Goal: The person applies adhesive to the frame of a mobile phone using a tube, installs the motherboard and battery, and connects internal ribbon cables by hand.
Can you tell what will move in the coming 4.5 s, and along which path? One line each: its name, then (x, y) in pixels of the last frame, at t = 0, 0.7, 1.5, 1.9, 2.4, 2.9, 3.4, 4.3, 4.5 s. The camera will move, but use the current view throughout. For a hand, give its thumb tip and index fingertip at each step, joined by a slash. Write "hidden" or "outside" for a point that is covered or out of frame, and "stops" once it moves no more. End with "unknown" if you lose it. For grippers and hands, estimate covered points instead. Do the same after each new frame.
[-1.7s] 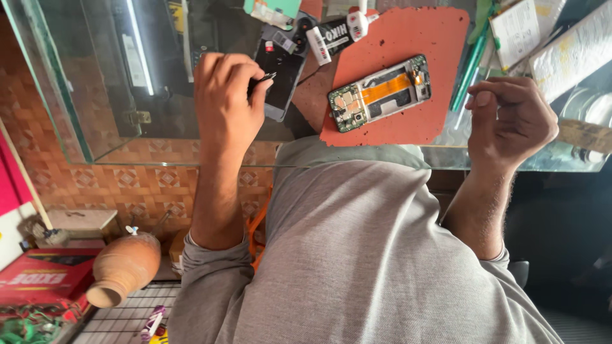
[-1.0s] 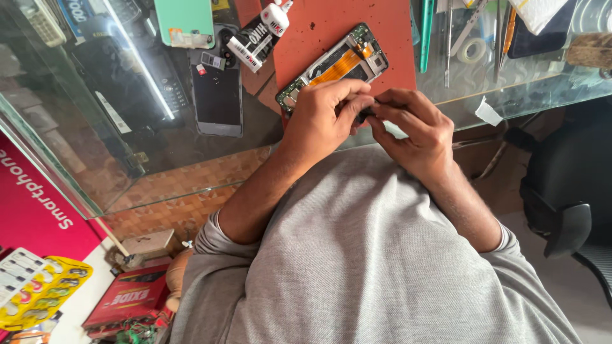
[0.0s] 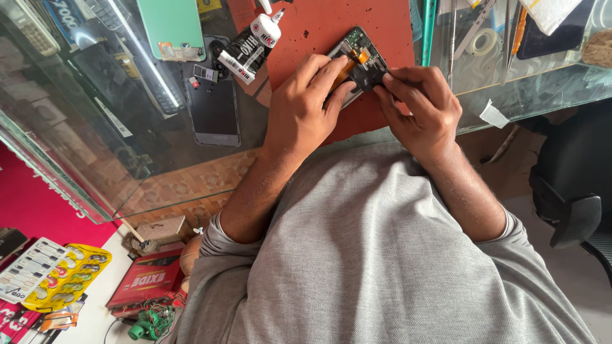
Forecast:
opened phone frame with orange ribbon cable: (335, 78) (333, 72) (333, 72) (333, 72) (346, 69) (341, 72) stops
small black speaker module: (374, 76) (350, 98) (157, 146) (311, 130) (376, 68) (374, 69) (372, 72) (371, 67) (372, 67)
left hand: (353, 86)/(344, 57) (346, 109)/(343, 100) (142, 144)/(133, 146) (308, 115)/(306, 111) (362, 76)/(354, 41) (354, 74)/(363, 37) stops
right hand: (381, 88)/(387, 79) (357, 110)/(356, 88) (225, 110)/(193, 101) (320, 135)/(315, 121) (387, 81)/(392, 64) (383, 80)/(387, 63) (382, 79)/(384, 65) (381, 78)/(382, 65) (391, 69)/(384, 64)

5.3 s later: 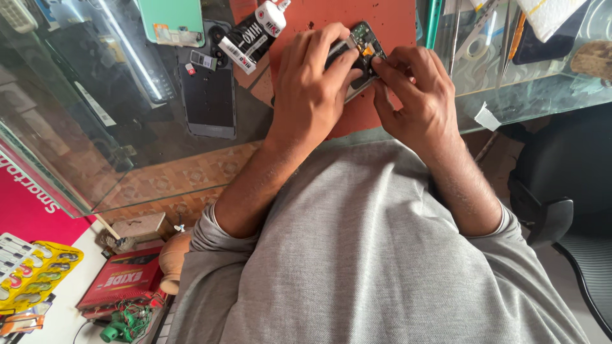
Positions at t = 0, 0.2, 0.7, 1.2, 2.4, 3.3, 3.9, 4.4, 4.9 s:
left hand: (359, 76)/(356, 51) (356, 73)/(354, 43) (342, 87)/(355, 60) (348, 83)/(347, 53) (353, 55)/(342, 46) (358, 53)/(344, 34) (341, 65)/(342, 54) (345, 78)/(339, 74) (357, 52)/(335, 33)
right hand: (379, 82)/(375, 63) (380, 82)/(376, 62) (383, 75)/(383, 64) (370, 82)/(366, 61) (374, 74)/(366, 60) (375, 76)/(370, 72) stops

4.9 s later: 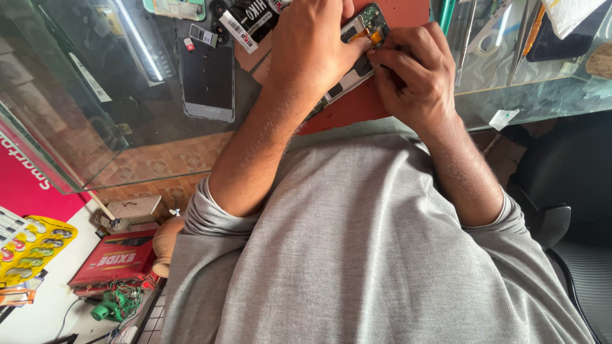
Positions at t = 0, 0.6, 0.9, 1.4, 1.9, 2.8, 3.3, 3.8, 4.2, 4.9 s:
opened phone frame with orange ribbon cable: (339, 62) (339, 64) (337, 62) (338, 64) (340, 60) (330, 73) (334, 77) (341, 73) stops
small black speaker module: hidden hidden hidden (380, 53) (385, 49) hidden hidden (395, 53) (394, 54) (388, 55)
left hand: (365, 35)/(343, 11) (363, 38)/(342, 17) (362, 37)/(337, 17) (367, 35)/(334, 18) (364, 27)/outside (367, 36)/(341, 17) (367, 45)/(341, 22) (369, 45)/(343, 18) stops
right hand: (380, 60)/(376, 58) (380, 61)/(375, 41) (375, 57)/(367, 43) (378, 58)/(376, 35) (388, 59)/(386, 42) (383, 61)/(377, 36) (380, 62)/(375, 44) (386, 23)/(399, 19) (386, 29)/(398, 17) (384, 29)/(397, 16)

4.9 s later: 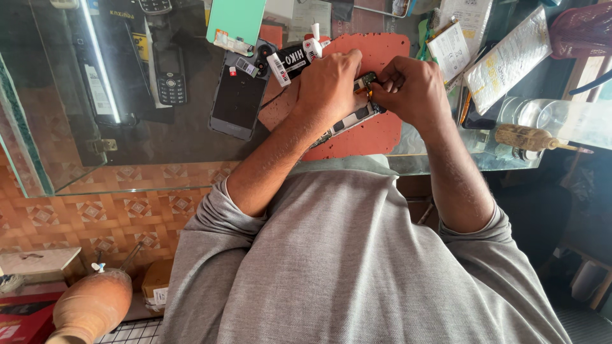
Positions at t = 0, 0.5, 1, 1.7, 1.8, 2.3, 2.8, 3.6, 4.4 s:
opened phone frame with orange ribbon cable: (343, 111) (342, 109) (333, 141) (330, 107) stops
small black speaker module: (378, 105) (409, 106) (421, 127) (442, 161) (448, 168) (427, 158) (425, 160) hidden hidden
left hand: (370, 94)/(350, 71) (358, 83)/(350, 67) (352, 122)/(340, 107) (350, 88)/(342, 73) (353, 91)/(339, 73) (355, 86)/(343, 74) (349, 91)/(337, 77) (353, 89)/(339, 77) (360, 95)/(342, 67)
right hand: (376, 88)/(386, 81) (386, 89)/(383, 78) (371, 116)/(377, 110) (381, 99)/(377, 83) (374, 106)/(377, 85) (379, 113)/(385, 111) (372, 118)/(377, 94) (365, 114)/(360, 96) (368, 112)/(359, 95)

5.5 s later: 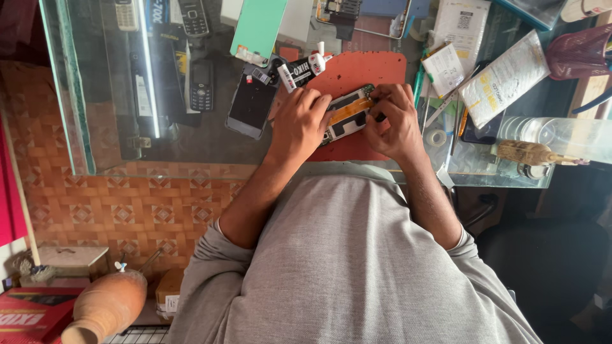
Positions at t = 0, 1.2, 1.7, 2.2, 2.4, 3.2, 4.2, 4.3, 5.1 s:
opened phone frame with orange ribbon cable: (342, 115) (337, 122) (335, 130) (330, 126) (331, 125) (331, 123) (339, 125) stops
small black speaker module: (374, 108) (362, 144) stops
white phone battery: (444, 70) (411, 81) (371, 109) (383, 99) (361, 104) (337, 120) (343, 129) (344, 130) (346, 124)
left hand: (332, 111)/(328, 94) (313, 109)/(318, 106) (325, 109)/(325, 110) (346, 139)/(347, 139) (351, 160)/(352, 136) (343, 154)/(341, 149) (323, 126)/(339, 117) (319, 126)/(332, 122) (329, 119)/(332, 118)
right hand: (370, 118)/(373, 116) (421, 76)/(428, 69) (376, 99)/(381, 98) (397, 94)/(397, 93) (374, 100)/(379, 85) (343, 113)/(340, 99) (386, 125)/(387, 121) (377, 145)/(378, 128) (367, 153)/(377, 115)

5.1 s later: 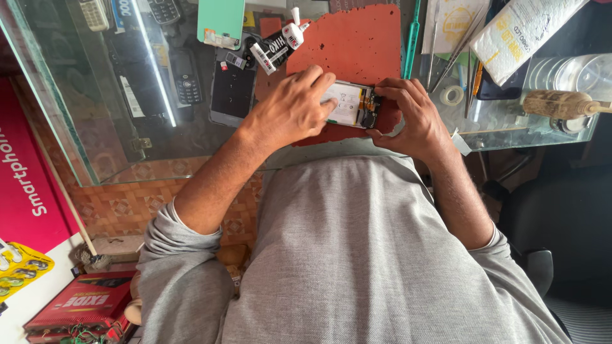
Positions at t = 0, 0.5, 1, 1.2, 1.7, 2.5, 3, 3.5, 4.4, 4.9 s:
left hand: (324, 100)/(328, 97) (334, 105)/(313, 106) (327, 128)/(318, 129) (340, 128)/(338, 103) (337, 124)/(333, 100) (314, 93)/(317, 75) (317, 84)/(317, 83) (326, 98)/(325, 92) (327, 91)/(328, 89) (325, 92)/(326, 89)
right hand: (371, 133)/(378, 90) (370, 132)/(375, 89) (373, 130)/(373, 86) (379, 86)/(375, 74) (382, 89)/(382, 80) (364, 98)/(363, 82) (364, 93)/(362, 80) (341, 133)/(345, 87) (380, 112)/(359, 101) (383, 111)/(355, 98)

